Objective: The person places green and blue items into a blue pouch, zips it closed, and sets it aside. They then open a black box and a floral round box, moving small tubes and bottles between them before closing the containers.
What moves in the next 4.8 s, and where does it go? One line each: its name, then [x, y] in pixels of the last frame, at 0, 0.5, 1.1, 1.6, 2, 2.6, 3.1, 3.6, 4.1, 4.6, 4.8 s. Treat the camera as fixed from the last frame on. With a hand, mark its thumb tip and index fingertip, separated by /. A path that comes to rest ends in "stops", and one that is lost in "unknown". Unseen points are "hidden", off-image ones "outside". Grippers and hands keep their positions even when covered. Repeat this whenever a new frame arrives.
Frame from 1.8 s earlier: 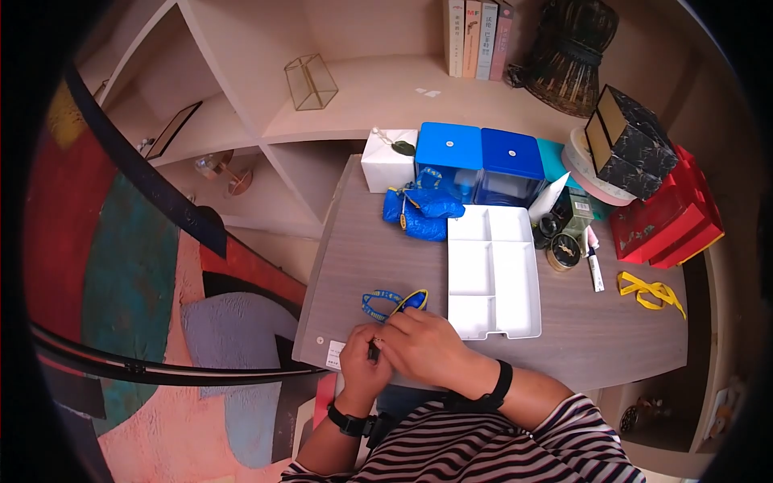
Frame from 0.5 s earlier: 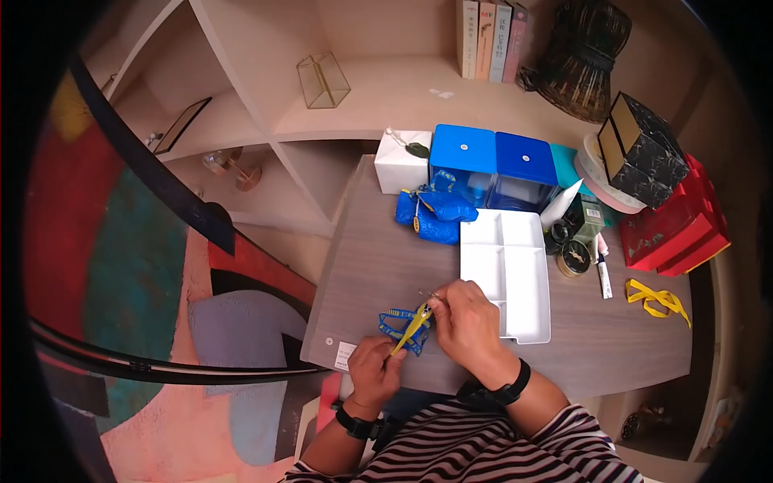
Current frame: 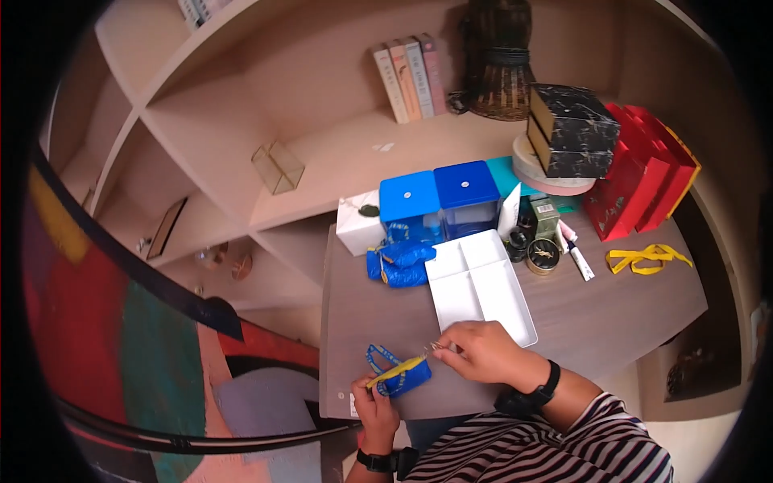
small blue pouch with yellow zipper: [402, 376] [379, 313] [372, 308] stops
black marble-pattern box with cream lining: [574, 117] [574, 117] [574, 117] [574, 117] [571, 116] [584, 136] [603, 161] [574, 315] [573, 316] [583, 315] [589, 318]
left hand: [378, 384]/[377, 379] [355, 306]/[355, 307] [366, 350]/[359, 339] [365, 347]/[363, 335] [368, 353]/[362, 339] [372, 354]/[365, 339] [371, 354]/[365, 340] [539, 366]/[543, 334] [563, 359]/[578, 319] [573, 344]/[587, 308] [550, 312]/[548, 301]
right hand: [442, 351]/[448, 346] [564, 329]/[569, 331] [580, 329]/[589, 337] [642, 172]/[651, 161] [605, 136]/[617, 135] [629, 145]/[621, 159] [652, 179]/[645, 181] [614, 313]/[612, 313] [604, 329]/[613, 331] [619, 317]/[619, 329] [621, 295]/[619, 298]

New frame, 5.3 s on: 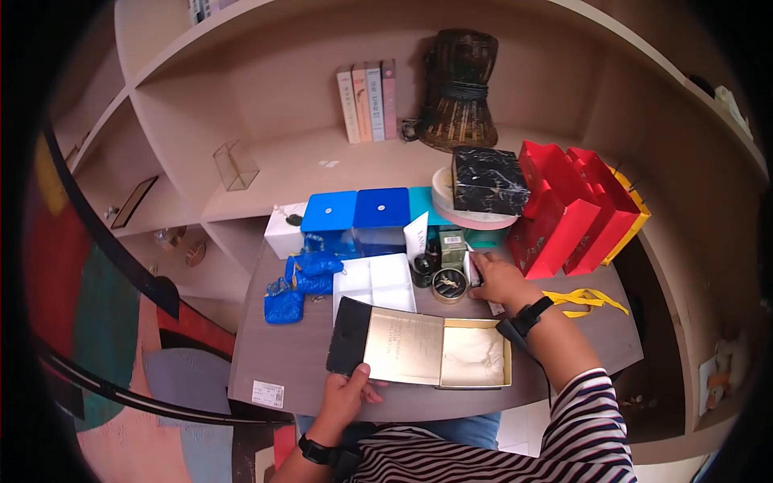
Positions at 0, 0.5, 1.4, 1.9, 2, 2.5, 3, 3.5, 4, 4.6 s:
bunch of pink and white tubes: [483, 260] [482, 260] [464, 343] [472, 351] stops
white tube with dark cap: [495, 305] [495, 305] [495, 305] [489, 302] [490, 302] [494, 299] [465, 375] stops
white tube with dark cap: [470, 270] [470, 270] [470, 270] [470, 270] [470, 270] [470, 270] [470, 270] [471, 284] [488, 281] [473, 328]
left hand: [363, 362]/[375, 372] [357, 373]/[371, 391] [358, 372]/[371, 388] [358, 372]/[371, 387] [358, 371]/[371, 386] [359, 373]/[372, 386] [358, 372]/[373, 386] [359, 372]/[373, 385] [359, 372]/[372, 387] [374, 367]/[377, 362]
right hand: [473, 295]/[474, 255] [485, 282]/[499, 260] [482, 357]/[477, 335] [504, 309]/[497, 297] [507, 303]/[500, 293] [510, 314]/[509, 303] [483, 345]/[485, 333] [470, 291]/[481, 279] [500, 300]/[507, 292] [514, 328]/[520, 320]

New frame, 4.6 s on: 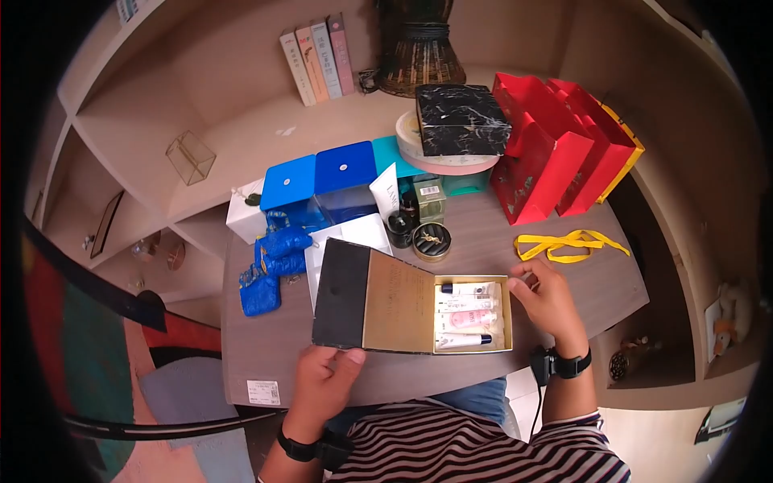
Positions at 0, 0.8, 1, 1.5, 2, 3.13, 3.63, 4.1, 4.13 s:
black marble-pattern box with cream lining: [466, 314] [471, 313] [470, 314] [523, 315] [569, 247] [556, 242] stops
left hand: [359, 353]/[362, 345] [446, 360]/[452, 315] [446, 358]/[454, 314] [454, 365]/[460, 328] [341, 359]/[343, 351] [292, 361]/[293, 355] [300, 366]/[301, 363] [305, 363]/[307, 358] [305, 364]/[307, 359]
right hand: [512, 284]/[517, 274] [528, 292]/[528, 282] [507, 295]/[510, 281] [559, 306]/[551, 292] [596, 261]/[584, 262] [564, 301]/[569, 305] [548, 318]/[554, 328] stops

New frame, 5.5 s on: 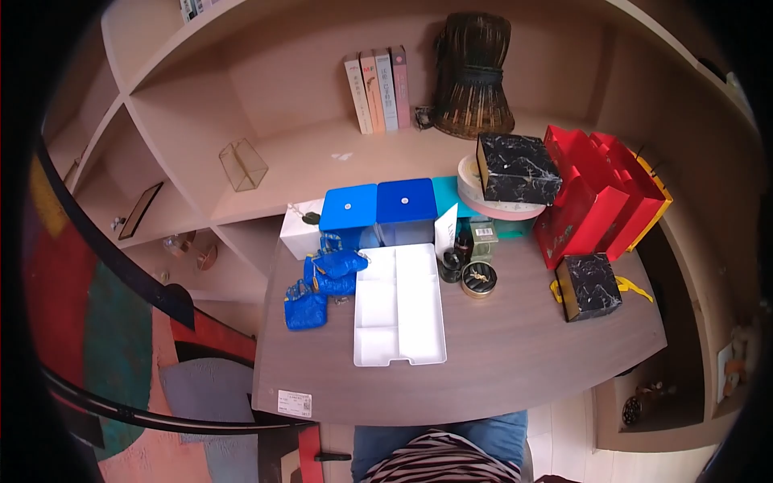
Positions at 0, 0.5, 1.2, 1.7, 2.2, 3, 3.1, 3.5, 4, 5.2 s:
black marble-pattern box with yellow filler: [517, 168] [517, 168] [517, 168] [517, 168] [517, 168] [517, 168] [517, 168] [517, 168] [515, 178] [506, 358]

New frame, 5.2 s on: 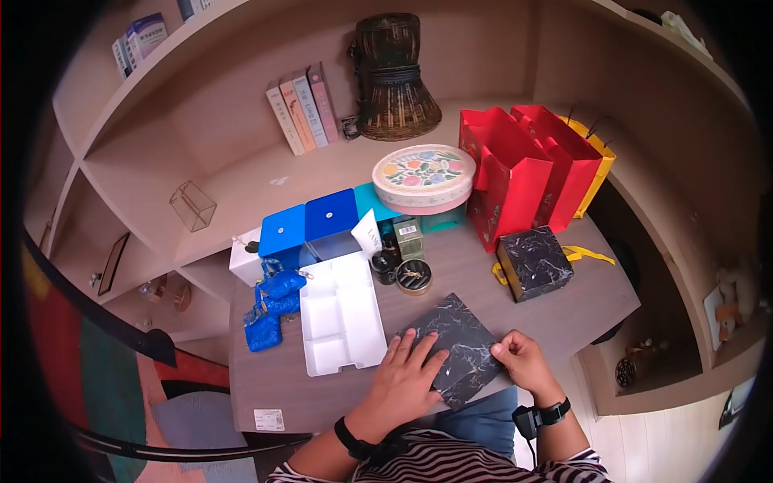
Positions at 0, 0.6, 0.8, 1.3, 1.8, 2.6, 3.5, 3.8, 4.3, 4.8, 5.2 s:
black marble-pattern box with yellow filler: [453, 349] [447, 348] [439, 344] stops
small green carton: hidden hidden hidden hidden [414, 233] [480, 259] [450, 322] stops
round black and gold compact: [413, 275] [413, 275] [413, 275] [413, 275] [413, 275] [413, 275] [410, 276] [408, 274] [415, 344] [417, 362] [417, 361]
left hand: [438, 390]/[444, 353] [365, 341]/[350, 308] [335, 350]/[335, 342] [339, 370]/[350, 370] [347, 376]/[352, 375] [352, 380]/[356, 375] stops
right hand: [495, 345]/[501, 352] [501, 347]/[495, 347] [492, 356]/[487, 347] [490, 325]/[489, 315] [393, 251]/[431, 232] [468, 273]/[479, 238] [415, 292]/[421, 265] [406, 293]/[416, 262] [422, 367]/[409, 319] [427, 381]/[418, 342] [421, 383]/[427, 349]

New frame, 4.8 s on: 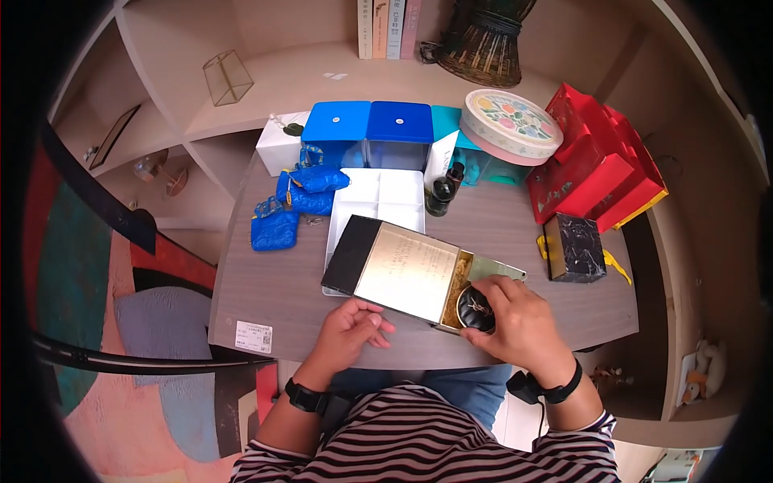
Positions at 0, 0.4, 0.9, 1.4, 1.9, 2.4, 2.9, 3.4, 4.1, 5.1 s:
black marble-pattern box with yellow filler: [476, 296] [476, 296] [479, 296] [506, 298] [497, 297] [493, 297] [550, 316] [604, 254] [601, 238] [601, 238]
round black and gold compact: [477, 309] [473, 308] [484, 310] [505, 316] hidden hidden hidden hidden hidden hidden
left hand: [376, 317]/[381, 310] [376, 316]/[380, 311] [366, 310]/[359, 289] [450, 327]/[457, 284] [476, 339]/[484, 302] [471, 343]/[482, 305] [427, 367]/[440, 342] [412, 356]/[423, 334] stops
right hand: [472, 333]/[479, 287] [460, 333]/[479, 298] [476, 347]/[483, 324] [540, 317]/[533, 315] [545, 315]/[533, 310] [512, 315]/[514, 310] [587, 321]/[579, 297] [612, 284]/[603, 282] [587, 286]/[587, 281] [537, 134]/[516, 158]

